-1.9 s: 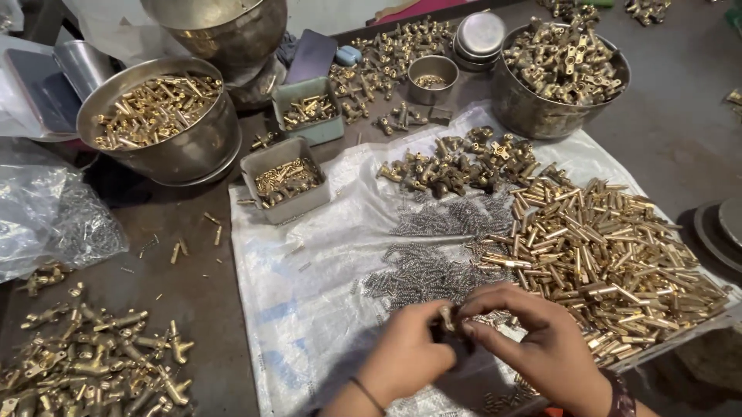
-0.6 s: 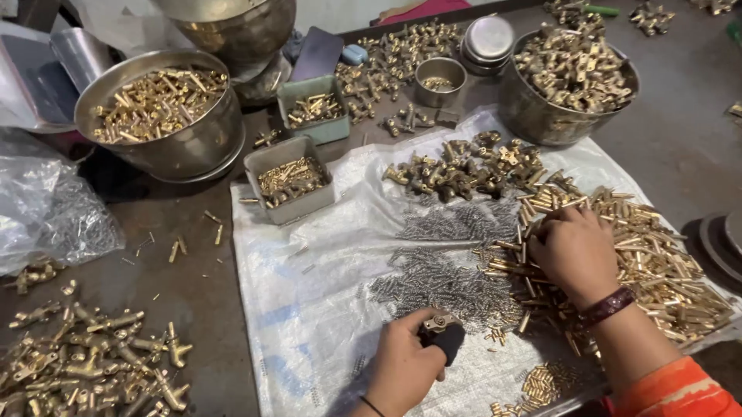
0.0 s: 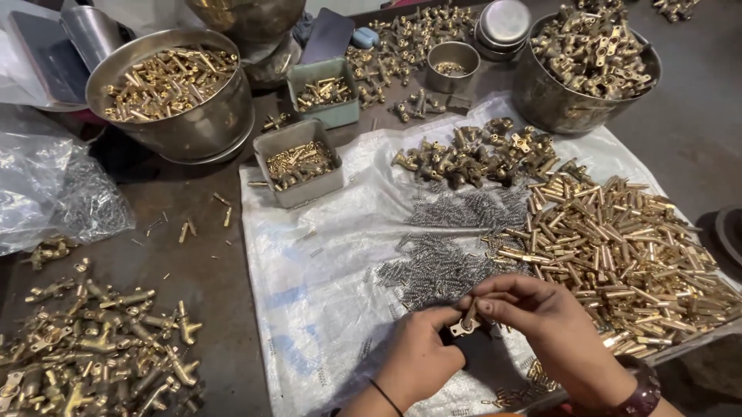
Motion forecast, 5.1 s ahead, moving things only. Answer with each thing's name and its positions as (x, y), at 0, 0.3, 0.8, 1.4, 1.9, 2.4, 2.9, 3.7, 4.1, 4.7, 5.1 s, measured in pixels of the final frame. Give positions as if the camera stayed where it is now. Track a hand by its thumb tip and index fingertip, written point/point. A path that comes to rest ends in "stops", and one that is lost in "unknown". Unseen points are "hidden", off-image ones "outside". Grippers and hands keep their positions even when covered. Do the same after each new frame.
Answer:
brass T-shaped valve body: (466, 326) (470, 333) (448, 328) (446, 330) (440, 344) hidden hidden hidden hidden hidden hidden
brass T-shaped valve body: hidden hidden hidden hidden hidden hidden hidden (440, 303) (436, 303) (456, 323) (434, 311)
left hand: (459, 348)/(466, 328) (471, 357)/(484, 339) (448, 305)/(463, 317) (430, 286)/(445, 321) (440, 299)/(453, 329) (474, 381)/(479, 385) (414, 284)/(443, 319) (451, 320)/(441, 298) (440, 329)/(449, 302) (448, 342)/(466, 308) (453, 319)/(455, 307)
right hand: (489, 305)/(479, 293) (495, 314)/(488, 281) (509, 346)/(494, 318) (472, 330)/(462, 310) (464, 338)/(462, 325) (349, 391)/(324, 383) (486, 307)/(476, 282) (465, 267)/(458, 249) (467, 294)/(465, 275) (474, 326)/(472, 312) (548, 202)/(542, 186)

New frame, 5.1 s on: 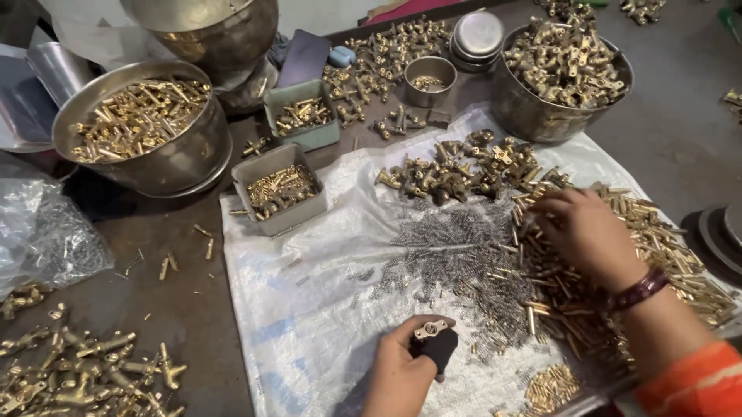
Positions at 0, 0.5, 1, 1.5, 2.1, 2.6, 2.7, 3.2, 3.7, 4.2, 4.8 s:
brass T-shaped valve body: (431, 330) (437, 335) (459, 338) (465, 349) (421, 346) (426, 346) (426, 348) (435, 360) hidden hidden hidden
brass T-shaped valve body: hidden hidden hidden hidden hidden hidden hidden hidden hidden (441, 283) (452, 312)
short brass rod: hidden hidden (469, 325) (469, 342) hidden hidden hidden hidden hidden hidden hidden
left hand: (452, 339)/(453, 325) (451, 358)/(462, 336) (457, 366)/(469, 346) (465, 376)/(482, 355) (421, 307)/(440, 323) (417, 309)/(430, 327) (417, 307)/(432, 330) (434, 316)/(441, 342) (435, 313)/(437, 355) (428, 336)/(412, 295) (450, 338)/(449, 307)
right hand: (542, 213)/(536, 196) (533, 229)/(531, 216) (480, 318)/(475, 328) (475, 339)/(478, 336) (455, 345)/(462, 333) (449, 345)/(441, 324) (445, 346)/(439, 326) (452, 357)/(447, 345) (487, 192)/(485, 182) (457, 260)/(453, 247) (460, 298)/(459, 273)

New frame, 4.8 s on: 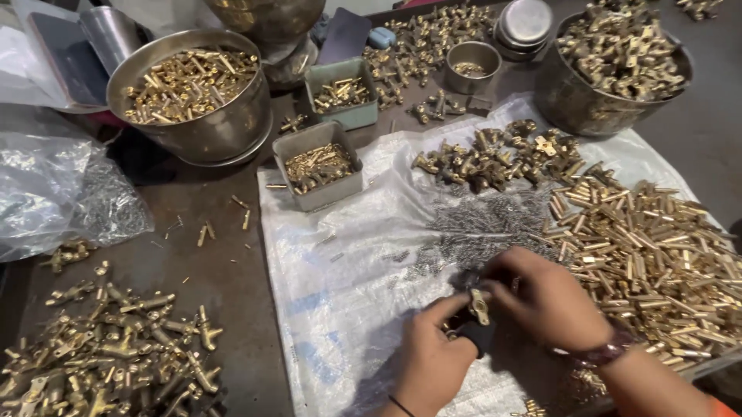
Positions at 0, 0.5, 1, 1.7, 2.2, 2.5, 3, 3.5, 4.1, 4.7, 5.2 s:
brass T-shaped valve body: (479, 306) (469, 315) (471, 326) (479, 340) (461, 337) (449, 336) (460, 334) (462, 339) (468, 360) (460, 340) (452, 333)
left hand: (476, 331)/(474, 301) (480, 335)/(475, 313) (480, 342)/(488, 324) (479, 360)/(487, 335) (481, 334)/(495, 342) (450, 301)/(473, 329) (457, 302)/(480, 335) (453, 302)/(478, 332) (471, 320)/(498, 335) (463, 312)/(478, 338) (449, 296)/(468, 330)
right hand: (486, 292)/(486, 268) (490, 326)/(489, 307) (556, 203)/(562, 192) (503, 314)/(490, 305) (511, 326)/(497, 309) (500, 347)/(502, 331) (515, 336)/(510, 322) (505, 328)/(501, 313) (484, 341)/(470, 336) (542, 267)/(531, 251) (508, 348)/(515, 328)

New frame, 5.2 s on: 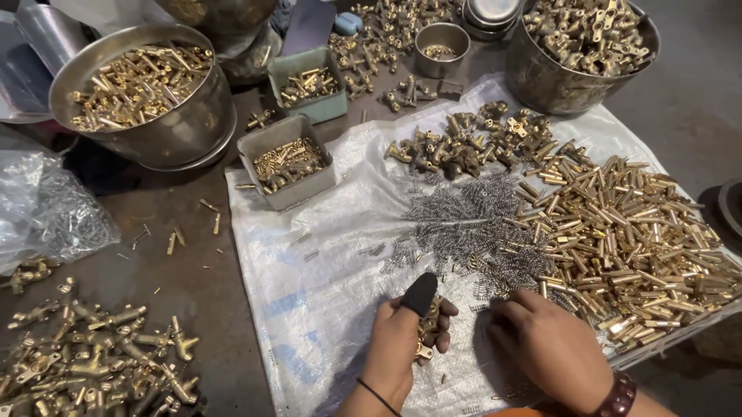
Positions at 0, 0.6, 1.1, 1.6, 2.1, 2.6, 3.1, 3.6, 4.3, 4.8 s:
brass T-shaped valve body: (431, 319) (439, 325) (435, 311) (423, 311) (429, 323) (438, 334) (437, 314) hidden hidden hidden
brass T-shaped valve body: hidden hidden hidden hidden hidden hidden hidden hidden (423, 271) (457, 286)
left hand: (427, 283)/(448, 315) (430, 284)/(454, 313) (430, 290)/(445, 295) (410, 272)/(441, 307) (422, 279)/(438, 307) (438, 288)/(450, 319) (410, 272)/(454, 312) (455, 307)/(459, 303) (432, 290)/(430, 258) (443, 312)/(449, 278)
right hand: (489, 329)/(496, 309) (462, 323)/(458, 310) (461, 291)/(458, 275) (451, 282)/(449, 268) (449, 322)/(445, 302) (458, 333)/(456, 317) (495, 155)/(497, 143) (495, 170)/(500, 157) (486, 280)/(473, 266) (486, 277)/(476, 255)

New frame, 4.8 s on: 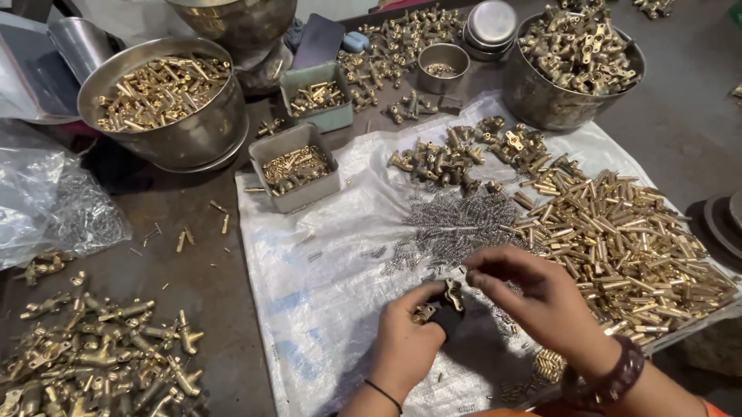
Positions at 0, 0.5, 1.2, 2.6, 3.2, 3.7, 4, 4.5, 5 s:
brass T-shaped valve body: (453, 294) (437, 298) (444, 302) (435, 315) (432, 340) hidden hidden hidden hidden
brass T-shaped valve body: (470, 185) (470, 185) (470, 185) (470, 185) (470, 185) (475, 186) (511, 209) (439, 304) (437, 309)
left hand: (439, 319)/(446, 286) (448, 309)/(441, 290) (445, 316)/(440, 297) (427, 283)/(451, 313) (435, 300)/(447, 311) (443, 301)/(454, 317) (244, 295)/(253, 296) (442, 334)/(454, 298) (438, 332)/(447, 304)
right hand: (480, 284)/(471, 263) (461, 293)/(459, 284) (467, 299)/(459, 288) (465, 299)/(456, 284) (454, 331)/(451, 315) (470, 196)/(474, 184) (527, 226)/(524, 210) (475, 273)/(466, 250) (466, 302)/(452, 269)

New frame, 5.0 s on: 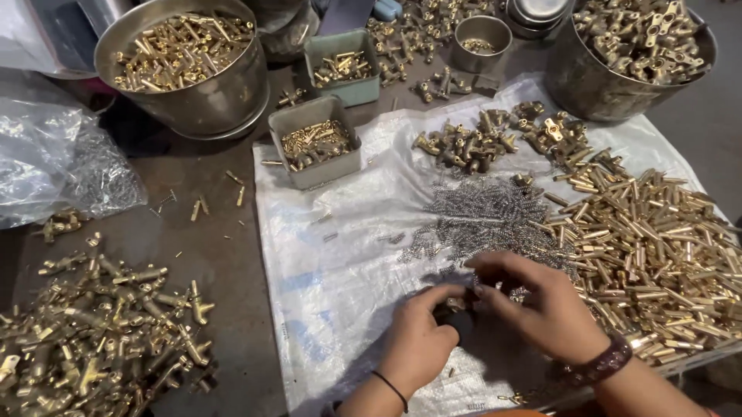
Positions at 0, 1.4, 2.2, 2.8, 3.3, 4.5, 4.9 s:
brass T-shaped valve body: (456, 303) (468, 323) (441, 325) (431, 313) (429, 313) hidden hidden
brass T-shaped valve body: (522, 182) (522, 182) (522, 182) (522, 182) (522, 182) (526, 183) (438, 314)
left hand: (452, 325)/(464, 296) (458, 344)/(470, 327) (447, 292)/(459, 318) (432, 281)/(448, 314) (428, 275)/(447, 312) (428, 293)/(441, 312) (461, 320)/(461, 311)
right hand: (486, 297)/(473, 261) (493, 307)/(483, 293) (489, 280)/(483, 268) (479, 277)/(479, 264) (467, 272)/(469, 261) (525, 182)/(532, 179) (461, 271)/(462, 255)

